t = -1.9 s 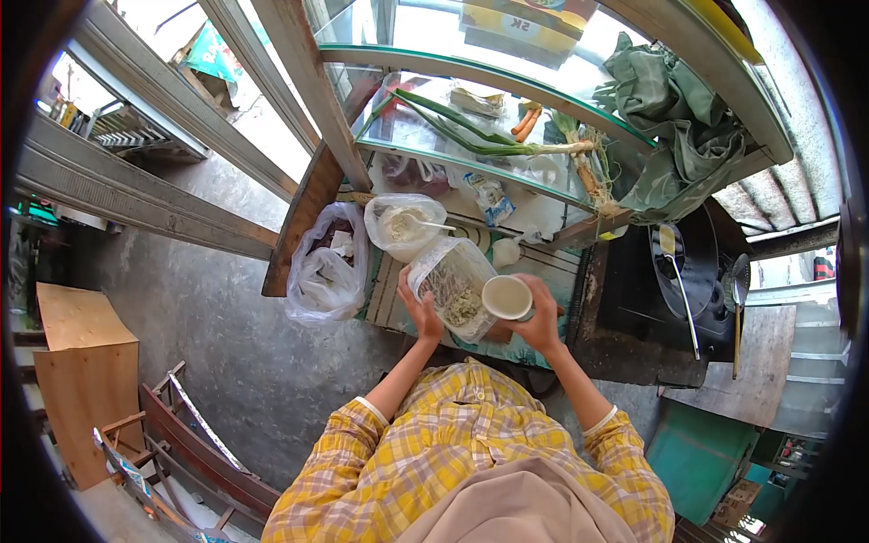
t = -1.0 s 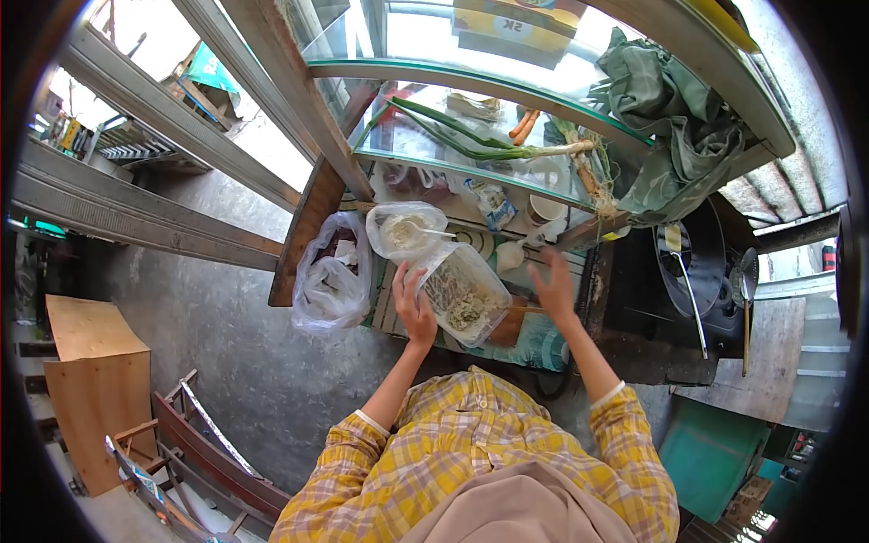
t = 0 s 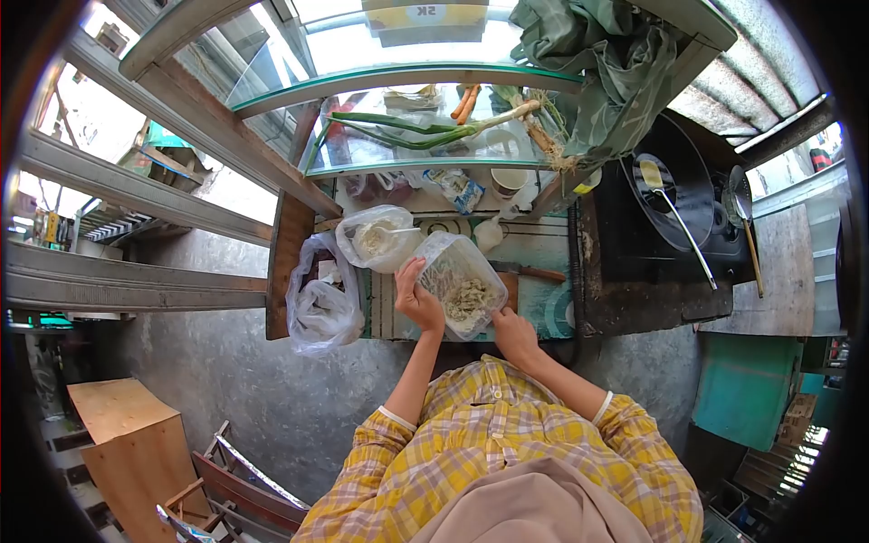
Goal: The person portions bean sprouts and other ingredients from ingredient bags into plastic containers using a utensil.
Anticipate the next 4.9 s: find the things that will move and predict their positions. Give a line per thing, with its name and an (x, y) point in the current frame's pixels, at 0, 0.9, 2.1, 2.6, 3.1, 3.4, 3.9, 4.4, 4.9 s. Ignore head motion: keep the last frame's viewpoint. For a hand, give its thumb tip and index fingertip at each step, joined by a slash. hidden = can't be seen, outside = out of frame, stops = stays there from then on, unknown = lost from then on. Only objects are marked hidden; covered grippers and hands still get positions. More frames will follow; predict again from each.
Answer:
left hand: (413, 276)/(423, 262) (416, 277)/(429, 263) (425, 279)/(431, 261) (439, 292)/(422, 265) (437, 296)/(423, 268) (444, 293)/(421, 261) (435, 294)/(412, 264) stops
right hand: (498, 321)/(499, 321) (507, 328)/(503, 320) (491, 335)/(484, 327) (483, 319)/(479, 313) (485, 326)/(484, 322) (500, 320)/(499, 316) (488, 320)/(489, 314) (493, 323)/(491, 315) (515, 316)/(506, 304)

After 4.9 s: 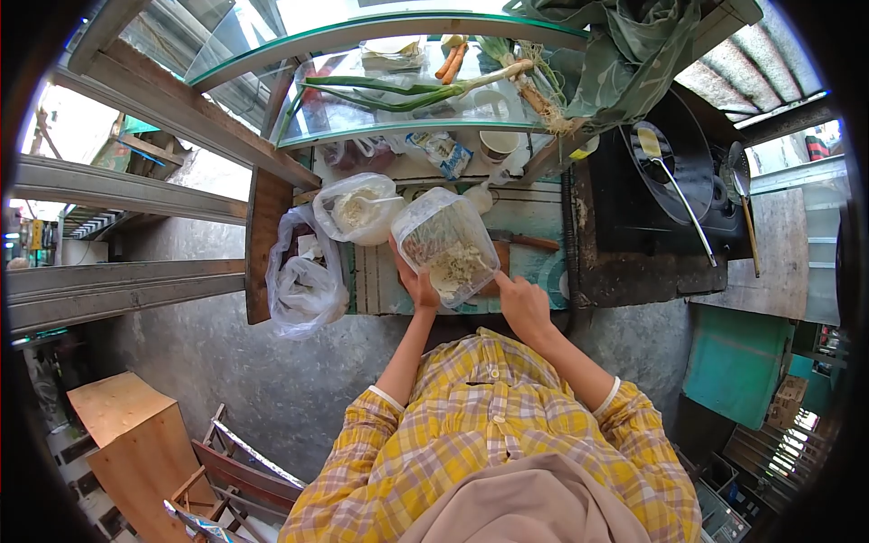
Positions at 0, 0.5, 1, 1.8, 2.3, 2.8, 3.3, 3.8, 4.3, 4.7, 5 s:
spoon with a thin golden handle: (485, 267) (473, 278) (484, 272) (466, 275) (477, 269) (475, 278) (485, 286) (487, 286) (476, 286) (477, 277) (481, 277)
right hand: (508, 290)/(498, 277) (483, 288)/(483, 286) (497, 286)/(497, 279) (480, 289)/(474, 284) (492, 282)/(490, 279) (488, 286)/(483, 278) (497, 294)/(495, 288) (505, 307)/(500, 301) (488, 305)/(488, 301) (493, 291)/(495, 290) (501, 288)/(502, 284)

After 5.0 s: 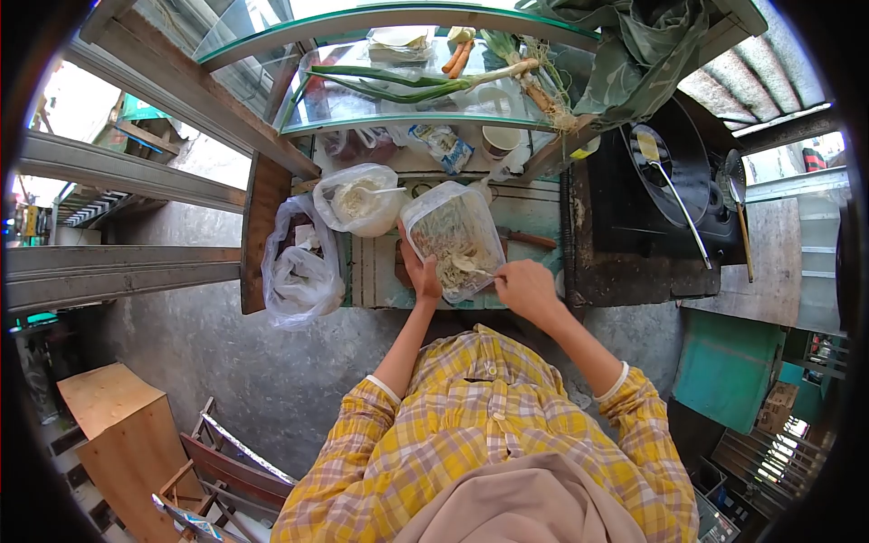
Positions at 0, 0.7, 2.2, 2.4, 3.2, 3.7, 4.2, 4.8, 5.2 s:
right hand: (500, 283)/(501, 279) (483, 294)/(480, 292) (497, 272)/(496, 269) (497, 280)/(497, 275) (510, 279)/(505, 271) (500, 280)/(497, 275) (509, 282)/(508, 279) (501, 282)/(499, 277) (492, 284)/(487, 282)

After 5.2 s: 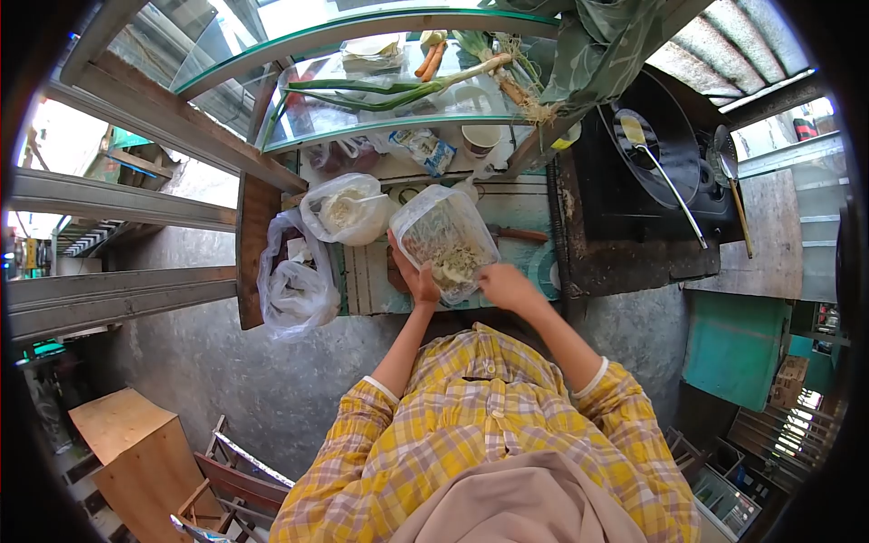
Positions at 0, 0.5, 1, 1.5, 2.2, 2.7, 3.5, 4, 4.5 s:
clear plastic container of bean sprout mixture: (444, 242) (444, 241) (432, 242) (414, 253) (418, 244) stops
paper cup: (481, 136) (481, 136) (481, 136) (480, 134) (467, 244) (465, 258) (463, 260) (462, 259) (481, 211)
spoon with a thin golden handle: (467, 277) (473, 270) (474, 262) (472, 253) stops
left hand: (426, 259)/(390, 229) (426, 257)/(390, 227) (411, 260)/(377, 236) (399, 274)/(358, 260) (404, 264)/(366, 250) stops
right hand: (482, 282)/(479, 280) (489, 280)/(487, 277) (490, 261)/(501, 238) (461, 143)/(496, 123) (476, 258)/(465, 224) (479, 268)/(460, 241) (479, 271)/(458, 244) (477, 269)/(457, 243) (480, 230)/(488, 189)

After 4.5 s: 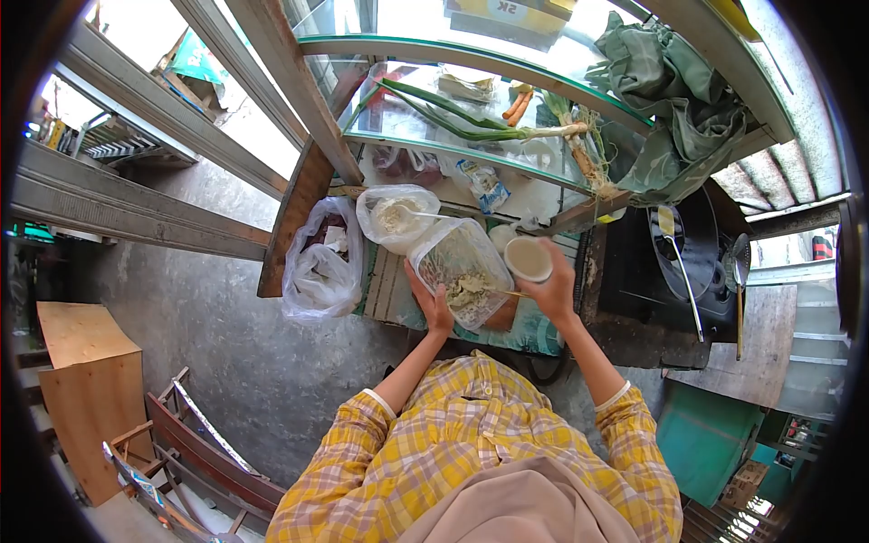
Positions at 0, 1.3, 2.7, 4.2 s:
paper cup: (528, 259) (537, 194) stops
spoon with a thin golden handle: (502, 292) (487, 315) (505, 303) (489, 313)
right hand: (520, 275)/(539, 241) (499, 330)/(496, 327) (515, 313)/(515, 312) (498, 326)/(492, 317)

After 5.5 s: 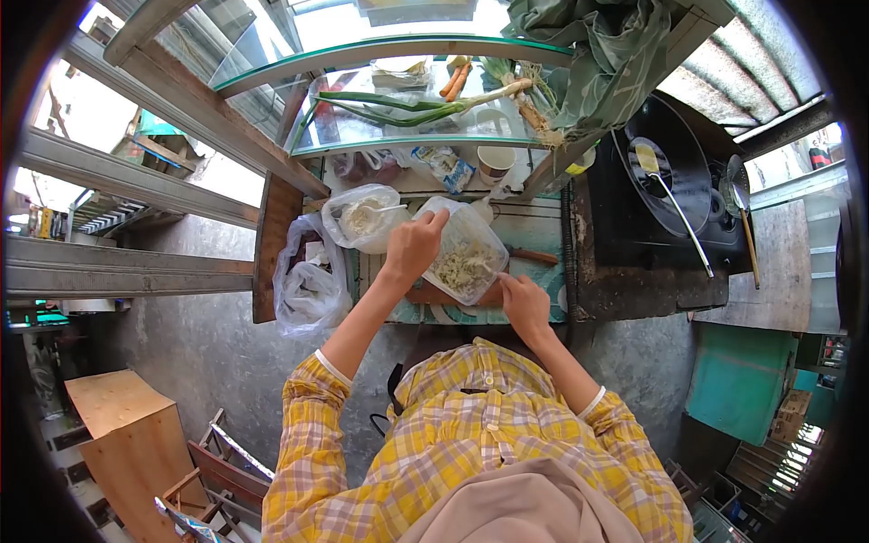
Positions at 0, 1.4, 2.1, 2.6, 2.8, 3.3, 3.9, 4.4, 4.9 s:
clear plastic container of bean sprout mixture: (460, 251) (447, 265) (455, 265) (460, 262) stops
spoon with a thin golden handle: (492, 271) (488, 280) (492, 288) (495, 281) (495, 272) (492, 285) (487, 290) (487, 281) (488, 274)
left hand: (434, 227)/(440, 217) (411, 275)/(392, 257) (433, 263)/(412, 235) (449, 261)/(423, 230) (454, 261)/(428, 230) (445, 258)/(419, 228) (451, 256)/(426, 222) (440, 250)/(416, 221) (434, 250)/(415, 222)
right hand: (503, 286)/(503, 280) (510, 298)/(504, 287) (513, 302)/(507, 299) (511, 292)/(508, 290) (510, 282)/(507, 280) (508, 299)/(498, 291) (503, 304)/(499, 300) (505, 294)/(500, 291) (504, 282)/(501, 276)

